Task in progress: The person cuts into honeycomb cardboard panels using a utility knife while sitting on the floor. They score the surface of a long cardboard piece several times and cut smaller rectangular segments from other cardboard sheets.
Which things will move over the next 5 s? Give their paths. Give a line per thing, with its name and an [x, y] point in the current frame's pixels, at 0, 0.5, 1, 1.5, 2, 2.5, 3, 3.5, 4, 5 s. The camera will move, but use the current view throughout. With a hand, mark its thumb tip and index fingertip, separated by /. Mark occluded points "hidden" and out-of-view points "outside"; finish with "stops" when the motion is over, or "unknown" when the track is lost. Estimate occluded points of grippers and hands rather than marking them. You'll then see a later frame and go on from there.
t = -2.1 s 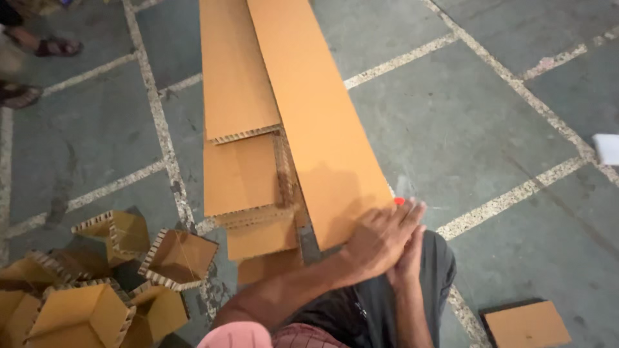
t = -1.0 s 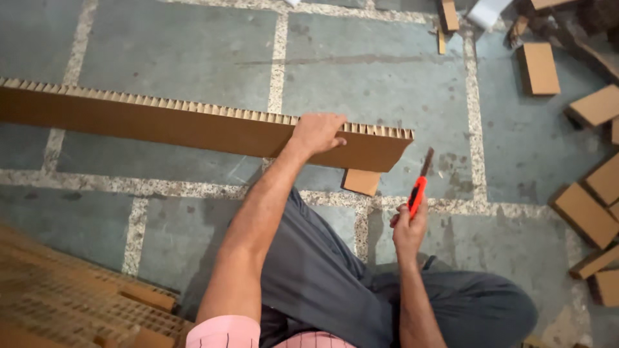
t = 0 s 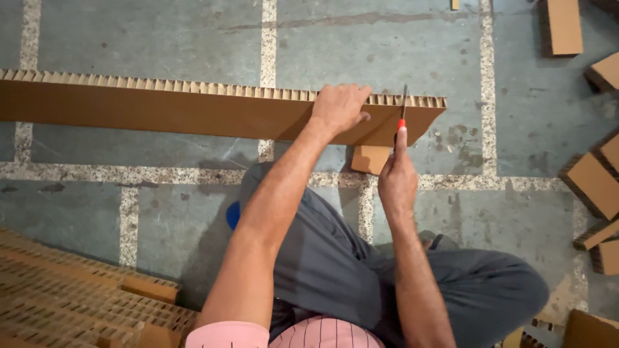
long honeycomb cardboard panel: [218, 108] [191, 111] [191, 118] [210, 110] [219, 107] [182, 118] [202, 106] [214, 105] [219, 104] [214, 110]
orange utility knife: [401, 129] [374, 163] [413, 189] [400, 145] [398, 131] [377, 177] [403, 151] [397, 139] [393, 130] [397, 138]
small cardboard rectangle: hidden [414, 143] [426, 195] stops
small cardboard rectangle: hidden hidden hidden hidden hidden [422, 135] [528, 130] stops
small cardboard rectangle: hidden hidden hidden hidden hidden hidden hidden hidden [419, 111] [493, 123]
left hand: [369, 119]/[361, 98] [365, 121]/[357, 102] [337, 126]/[335, 105] [372, 120]/[371, 102] [373, 117]/[373, 99] [361, 122]/[369, 103] [367, 121]/[365, 103] [368, 114]/[365, 96] [368, 113]/[365, 93] [370, 117]/[367, 99]
right hand: [392, 158]/[406, 129] [370, 185]/[376, 157] [412, 189]/[412, 177] [390, 172]/[404, 144] [390, 157]/[403, 129] [380, 181]/[388, 157] [393, 175]/[410, 148] [388, 165]/[402, 138] [382, 160]/[396, 134] [387, 164]/[403, 137]

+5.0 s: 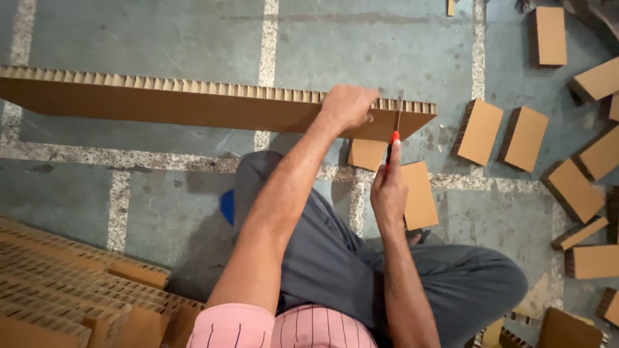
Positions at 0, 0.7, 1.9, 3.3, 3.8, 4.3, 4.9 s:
long honeycomb cardboard panel: [215, 102] [218, 104] [194, 109] [223, 103] [205, 97] [242, 109] [245, 106]
orange utility knife: [395, 142] [394, 140] [462, 202] [395, 132] [370, 155] [420, 167] [394, 140]
small cardboard rectangle: hidden hidden hidden hidden [410, 118] outside hidden
left hand: [369, 120]/[367, 103] [373, 119]/[371, 100] [329, 121]/[329, 107] [370, 115]/[376, 95] [368, 118]/[373, 102] [367, 129]/[366, 112] [374, 121]/[373, 101]
right hand: [384, 167]/[401, 141] [384, 164]/[399, 139] [445, 201]/[462, 194] [385, 157]/[402, 128] [368, 181]/[375, 155] [405, 184]/[432, 158] [383, 165]/[401, 138]

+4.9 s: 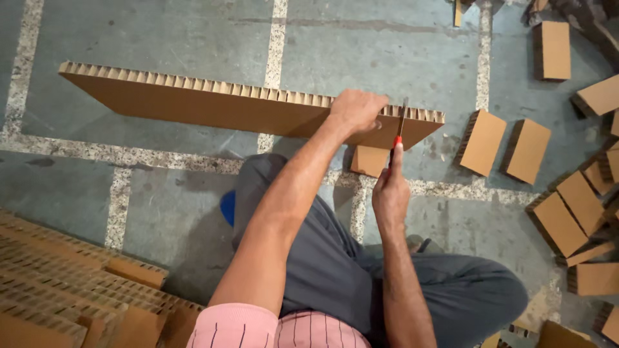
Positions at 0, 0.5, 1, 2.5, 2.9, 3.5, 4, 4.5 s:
long honeycomb cardboard panel: [251, 107] [246, 109] [231, 106] [267, 108] [268, 106] [253, 111] [251, 112] [293, 109]
orange utility knife: [397, 146] [378, 158] [431, 184] [390, 144] [392, 136] [365, 170] [452, 204] [393, 148]
small cardboard rectangle: hidden [410, 130] [489, 224] stops
small cardboard rectangle: hidden hidden hidden hidden hidden [405, 128] [507, 142] [527, 132]
left hand: [378, 127]/[378, 108] [374, 126]/[376, 107] [377, 127]/[377, 111] [366, 122]/[366, 103] [368, 121]/[370, 101] [364, 124]/[365, 105] [337, 125]/[342, 113] [375, 124]/[378, 106]
right hand: [385, 170]/[403, 145] [371, 181]/[383, 154] [420, 185]/[449, 172] [381, 168]/[398, 140] [382, 161]/[400, 133] [365, 186]/[369, 159] [439, 203]/[466, 196] [383, 170]/[402, 144]

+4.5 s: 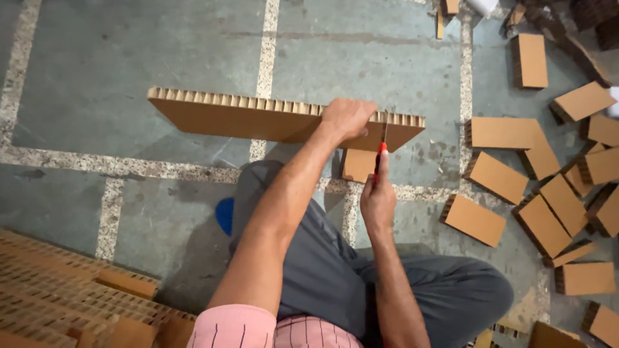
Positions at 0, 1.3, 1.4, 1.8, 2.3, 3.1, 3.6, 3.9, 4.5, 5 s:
long honeycomb cardboard panel: [285, 120] [268, 120] [273, 121] [306, 130] [307, 126] [284, 133] [292, 135] [288, 137] [298, 128] [333, 132]
orange utility knife: [381, 155] [419, 189] [468, 213] [387, 162] [382, 153] [365, 186] [365, 184] [365, 189] [418, 148] [456, 96]
small cardboard rectangle: hidden [476, 129] [588, 147] hidden hidden hidden hidden hidden hidden hidden
small cardboard rectangle: hidden hidden hidden hidden hidden [392, 133] [391, 134] [387, 142] [501, 76] [501, 76]
left hand: [364, 133]/[366, 116] [365, 108]/[358, 120] [332, 133]/[331, 120] [360, 138]/[363, 120] [359, 131]/[364, 116] [356, 139]/[360, 121] [346, 142]/[350, 127] [343, 145]/[344, 126] [357, 141]/[358, 126] [356, 143]/[356, 126]
right hand: [373, 176]/[389, 150] [415, 189]/[436, 179] [456, 204]/[461, 199] [375, 182]/[395, 156] [373, 176]/[389, 150] [365, 198]/[366, 174] [365, 202]/[369, 176] [365, 203]/[368, 181] [406, 162]/[419, 151] [448, 101]/[457, 89]

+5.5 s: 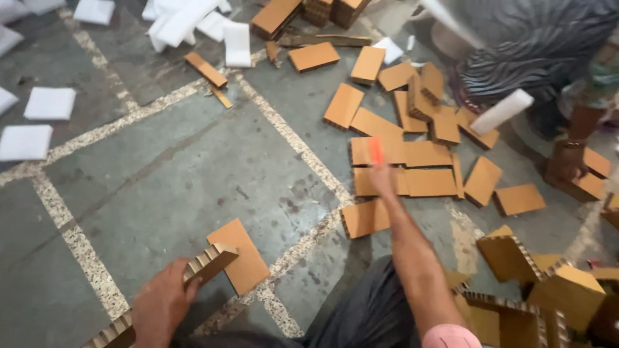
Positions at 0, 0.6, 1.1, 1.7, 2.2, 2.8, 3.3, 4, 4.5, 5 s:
long honeycomb cardboard panel: [160, 302] [136, 330] [182, 287] [162, 307] [164, 304] [165, 301] stops
orange utility knife: [376, 152] [288, 228] [274, 276] [288, 259] [275, 268] [274, 269] [275, 271] [272, 274] [271, 272] [280, 261]
left hand: [198, 278]/[185, 265] [170, 306]/[157, 288] [204, 274]/[198, 261] [200, 279]/[178, 269] [208, 274]/[179, 269] [208, 272]/[181, 267] [209, 274]/[182, 270] [209, 274]/[183, 269] [209, 273]/[184, 265] [210, 273]/[185, 261]
right hand: [372, 162]/[378, 164] [292, 241]/[288, 231] [276, 298]/[276, 268] [284, 275]/[288, 256] [275, 288]/[276, 266] [277, 289]/[279, 266] [278, 289]/[279, 265] [275, 293]/[276, 269] [273, 293]/[275, 268] [281, 280]/[286, 255]

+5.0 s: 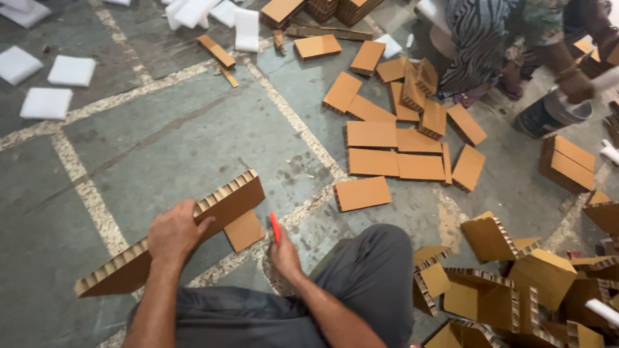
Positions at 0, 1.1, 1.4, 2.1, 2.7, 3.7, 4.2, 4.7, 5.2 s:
long honeycomb cardboard panel: [174, 239] [186, 229] [186, 224] [196, 242] [161, 248] [202, 211] [203, 208] [193, 218] [210, 212]
orange utility knife: [276, 227] [237, 213] [240, 216] [250, 238] [253, 240] [235, 213] [232, 209] [245, 240] [292, 219]
small cardboard rectangle: hidden hidden hidden hidden [250, 196] [335, 117] hidden hidden hidden
small cardboard rectangle: hidden hidden hidden hidden hidden hidden hidden [249, 184] [336, 115]
left hand: [213, 220]/[192, 209] [209, 219]/[198, 203] [210, 217]/[199, 203] [214, 230]/[205, 214] [205, 224]/[193, 210] [205, 213]/[195, 198] [205, 208]/[194, 193] [204, 210]/[192, 195] [225, 209]/[218, 192]
right hand: [276, 244]/[281, 222] [250, 240]/[240, 214] [252, 243]/[243, 217] [262, 257]/[248, 229] [261, 255]/[252, 230] [246, 238]/[237, 213] [244, 232]/[234, 208] [257, 250]/[242, 227] [286, 226]/[301, 200]

